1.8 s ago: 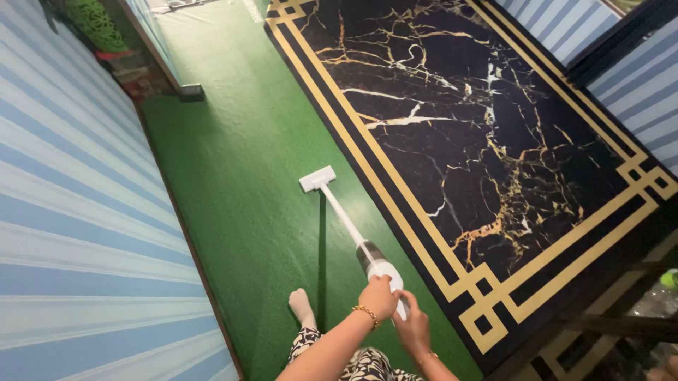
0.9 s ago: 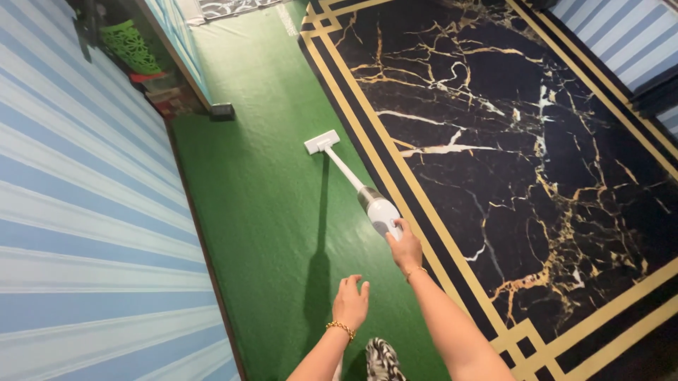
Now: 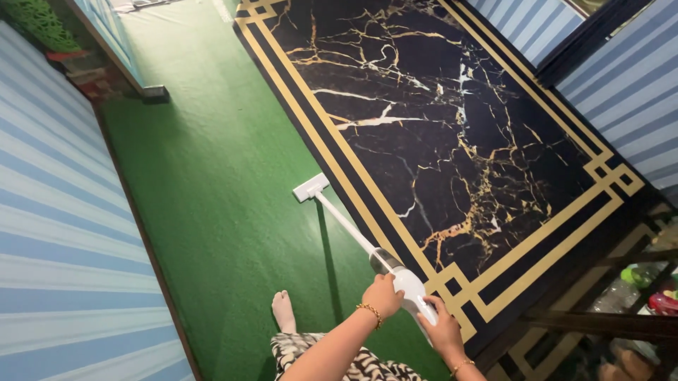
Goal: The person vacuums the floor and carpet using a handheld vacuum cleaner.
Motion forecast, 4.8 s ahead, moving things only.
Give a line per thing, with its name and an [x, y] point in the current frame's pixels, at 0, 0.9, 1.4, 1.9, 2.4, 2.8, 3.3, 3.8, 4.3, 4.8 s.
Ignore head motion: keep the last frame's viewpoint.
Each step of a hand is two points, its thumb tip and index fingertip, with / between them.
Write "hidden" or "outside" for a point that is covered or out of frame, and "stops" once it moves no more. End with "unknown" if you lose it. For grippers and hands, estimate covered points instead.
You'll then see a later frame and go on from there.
white stick vacuum cleaner: [377, 255] [319, 158] [347, 188] [404, 263] [383, 238] [329, 200] [351, 239] [410, 357] [379, 334] [326, 259]
left hand: [402, 293]/[392, 277] [322, 244]/[313, 238] [343, 255]/[334, 248] [409, 286]/[398, 275] [387, 285]/[377, 276] [329, 285]/[321, 276] [333, 302]/[327, 290] outside/[379, 377] outside/[348, 374] [292, 379]/[288, 363]
right hand: [419, 314]/[426, 298] [346, 191]/[353, 181] [381, 224]/[387, 213] [455, 322]/[461, 306] [428, 294]/[432, 279] [359, 243]/[366, 231] [385, 291]/[392, 279] outside outside [327, 317]/[335, 309]

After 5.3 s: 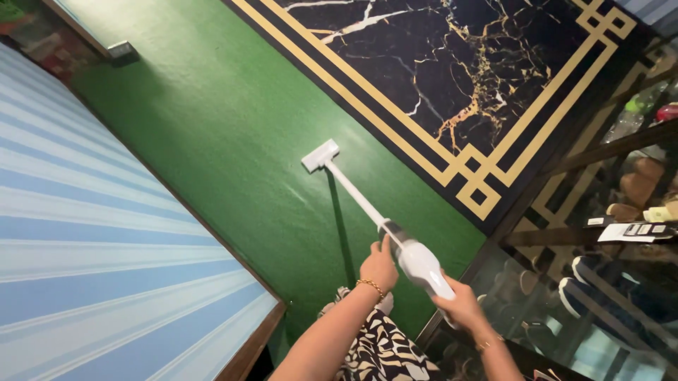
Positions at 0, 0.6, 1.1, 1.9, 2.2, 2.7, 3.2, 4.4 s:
white stick vacuum cleaner: [388, 226] [354, 194] [297, 167] [349, 251] [316, 229] [273, 222] [383, 271] [366, 249]
left hand: [389, 266]/[385, 235] [374, 265]/[366, 231] [335, 243]/[318, 213] [381, 293]/[388, 255] [335, 273]/[332, 236] [289, 260]/[274, 261] [430, 293]/[377, 282] [395, 285]/[350, 255]
right hand: [436, 299]/[440, 274] [406, 245]/[407, 219] [336, 213]/[336, 192] [427, 311]/[418, 278] [382, 276]/[375, 247] [322, 276]/[322, 247] [457, 345]/[452, 307] [400, 330]/[404, 303]

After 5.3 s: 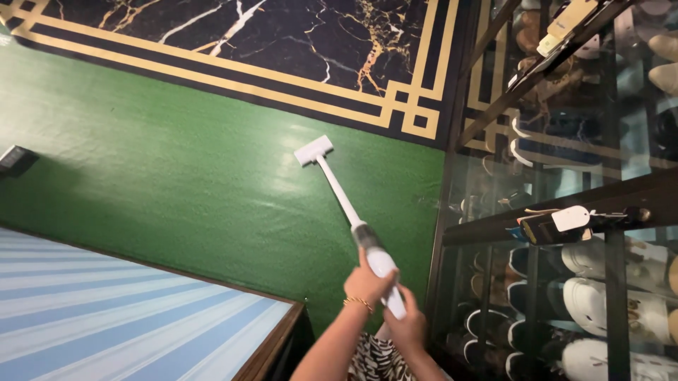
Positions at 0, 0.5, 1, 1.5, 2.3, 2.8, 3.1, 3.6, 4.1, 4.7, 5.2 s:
white stick vacuum cleaner: [359, 229] [357, 223] [421, 307] [407, 248] [448, 298] [421, 225] [423, 214] [437, 270] [440, 236] [399, 282] [366, 237]
left hand: [396, 274]/[358, 246] [386, 262]/[353, 245] outside/[415, 342] [419, 303]/[395, 280] [469, 349]/[437, 315] [414, 265]/[396, 248] [415, 262]/[401, 254] [440, 309]/[416, 296] [448, 278]/[418, 254] [414, 309]/[389, 294] [382, 290]/[357, 278]
right hand: [388, 310]/[398, 288] [383, 292]/[390, 267] outside/[456, 379] [411, 317]/[425, 303] outside/[469, 375] [396, 284]/[411, 271] [409, 261]/[426, 254] [418, 346]/[439, 331] [412, 300]/[447, 285] outside/[420, 350] [370, 312]/[388, 285]

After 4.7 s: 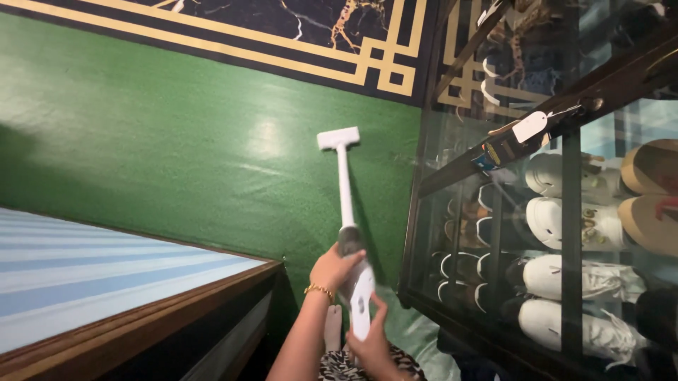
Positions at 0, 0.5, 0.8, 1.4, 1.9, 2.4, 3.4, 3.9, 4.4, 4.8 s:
white stick vacuum cleaner: [350, 233] [319, 193] [312, 160] [324, 291] [288, 216] [256, 172] [210, 137] [314, 152] [257, 126] [208, 94]
left hand: [362, 255]/[342, 246] [332, 241]/[310, 233] [309, 228]/[298, 225] [338, 295]/[317, 298] [309, 254]/[293, 257] [268, 224]/[263, 219] [254, 174]/[246, 185] [361, 159]/[330, 184] [297, 138]/[274, 157] [247, 117]/[238, 127]
right hand: [351, 333]/[371, 297] [326, 267]/[343, 240] [321, 228]/[335, 200] [358, 380]/[368, 339] [328, 289]/[330, 252] [291, 225]/[294, 198] [260, 167]/[253, 144] [370, 180]/[368, 154] [308, 152]/[305, 132] [245, 116]/[246, 99]

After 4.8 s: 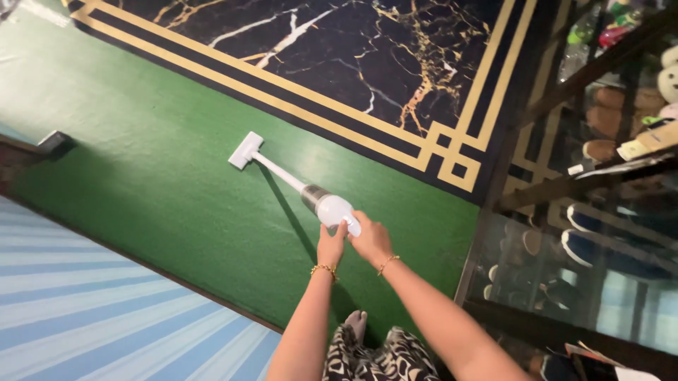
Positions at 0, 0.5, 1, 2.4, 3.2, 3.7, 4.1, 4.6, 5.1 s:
white stick vacuum cleaner: [309, 194] [416, 253] [522, 243] [456, 87] [448, 169] [454, 121] [449, 94] [442, 135] [432, 135]
left hand: [346, 225]/[329, 223] [462, 267]/[460, 290] [575, 302]/[547, 298] [422, 170]/[414, 164] [462, 204]/[439, 190] [462, 164]/[452, 149] [446, 140]/[440, 127] [453, 167]/[452, 157] [427, 166]/[428, 158]
right hand: [349, 234]/[352, 212] [486, 312]/[488, 281] [576, 348]/[591, 322] [449, 130]/[462, 119] [448, 228]/[466, 212] [449, 165]/[465, 150] [441, 140]/[454, 122] [428, 153]/[443, 138] [422, 182]/[436, 164]

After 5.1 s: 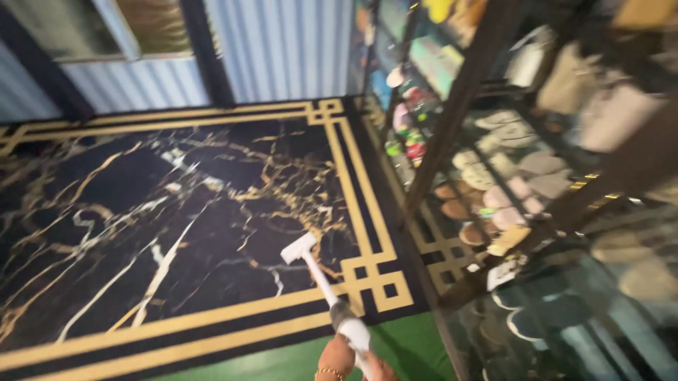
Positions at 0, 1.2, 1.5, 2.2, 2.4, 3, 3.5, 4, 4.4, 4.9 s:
white stick vacuum cleaner: [338, 308] [344, 298] [340, 264] [333, 189] [351, 206] [377, 247] [362, 188] [361, 182] [376, 206] [379, 227]
left hand: [352, 341]/[348, 330] [363, 335]/[356, 320] [343, 306]/[339, 296] [329, 275]/[325, 270] [341, 273]/[338, 269] [365, 286]/[360, 280] [354, 262]/[350, 260] [359, 245]/[355, 243] [362, 257]/[357, 254] [367, 265]/[362, 261]
right hand: [357, 361]/[358, 333] [363, 362]/[365, 332] [356, 313]/[358, 295] [349, 211]/[350, 201] [372, 231]/[373, 220] [400, 290]/[402, 274] [378, 217]/[380, 207] [381, 203]/[385, 196] [397, 236]/[399, 224] [401, 267]/[403, 253]

